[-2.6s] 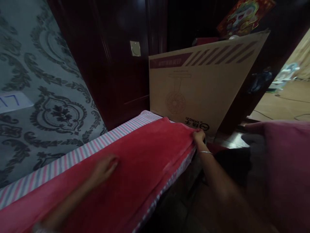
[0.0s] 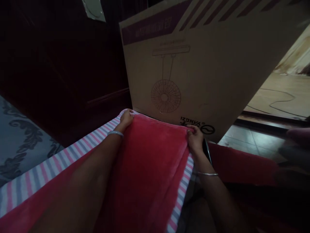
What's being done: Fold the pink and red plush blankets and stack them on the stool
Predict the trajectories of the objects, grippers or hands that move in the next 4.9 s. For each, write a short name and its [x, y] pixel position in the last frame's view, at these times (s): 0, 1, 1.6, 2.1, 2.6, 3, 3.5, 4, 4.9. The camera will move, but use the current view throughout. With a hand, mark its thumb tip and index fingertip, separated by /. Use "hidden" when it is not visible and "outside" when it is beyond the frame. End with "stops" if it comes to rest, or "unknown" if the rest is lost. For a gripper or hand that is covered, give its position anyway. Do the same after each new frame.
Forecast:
red plush blanket: [133, 188] [136, 186] [83, 199] outside outside outside outside outside hidden
left hand: [133, 115]/[133, 113] [138, 117]/[140, 115] [162, 179]/[158, 177] [160, 212]/[166, 204] outside outside unknown
right hand: [186, 130]/[185, 127] [189, 130]/[188, 126] [190, 131]/[188, 125] [189, 137]/[187, 127] [186, 142]/[192, 130] [189, 143]/[190, 132] [188, 152]/[191, 139] [181, 146]/[187, 142] unknown

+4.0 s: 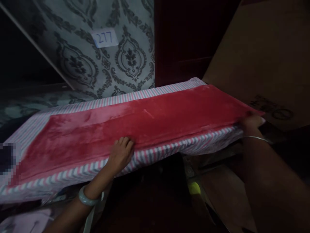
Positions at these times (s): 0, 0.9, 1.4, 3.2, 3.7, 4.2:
red plush blanket: [140, 121] [137, 126] [137, 126] [122, 129] [149, 123] [166, 118]
left hand: [131, 148]/[134, 143] [100, 160]/[106, 154] [76, 170]/[82, 158] [25, 154]/[17, 157] unknown
right hand: [239, 107]/[246, 109] [161, 145]/[152, 140] [163, 148]/[154, 142] [89, 158]/[87, 147] [131, 111]/[129, 117] [133, 111]/[133, 100]

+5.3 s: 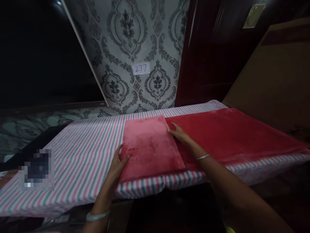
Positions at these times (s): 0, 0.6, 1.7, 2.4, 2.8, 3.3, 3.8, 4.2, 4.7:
red plush blanket: [199, 137] [194, 139] [193, 142] [195, 139] [189, 141] [184, 138] [180, 139] [189, 139] [189, 139]
left hand: [132, 154]/[123, 145] [131, 153]/[121, 146] [130, 157]/[121, 144] [128, 157]/[121, 147] [128, 180]/[125, 159] [127, 183]/[129, 165] [120, 188]/[122, 169] [138, 140]/[137, 132] [145, 134]/[140, 127]

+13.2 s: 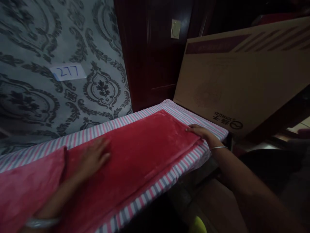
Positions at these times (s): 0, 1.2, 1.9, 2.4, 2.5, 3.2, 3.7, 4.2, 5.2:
red plush blanket: [104, 172] [70, 193] [67, 201] [66, 203] [65, 205] [62, 208] [70, 196] [65, 203] [66, 203]
right hand: [183, 129]/[184, 128] [120, 202]/[103, 192] [134, 193]/[128, 182] [151, 182]/[146, 174] [151, 183]/[146, 175] [144, 179]/[140, 176] [152, 180]/[146, 180] [147, 184]/[137, 180] [117, 206]/[105, 190]

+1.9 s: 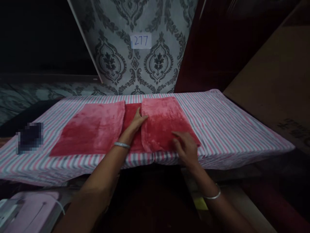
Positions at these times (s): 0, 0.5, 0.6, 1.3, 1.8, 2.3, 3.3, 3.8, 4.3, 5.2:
left hand: [148, 115]/[141, 105] [145, 126]/[140, 116] [145, 132]/[141, 123] [149, 131]/[152, 124] [146, 147]/[151, 142] [142, 141]/[149, 136] [140, 149]/[147, 144] unknown
right hand: [172, 139]/[168, 131] [183, 141]/[179, 136] [183, 141]/[179, 136] [176, 138]/[172, 135] [181, 142]/[176, 141] [178, 142]/[171, 136] [156, 142]/[151, 130] [147, 148]/[141, 139] [146, 147]/[139, 140] [165, 119]/[164, 109]

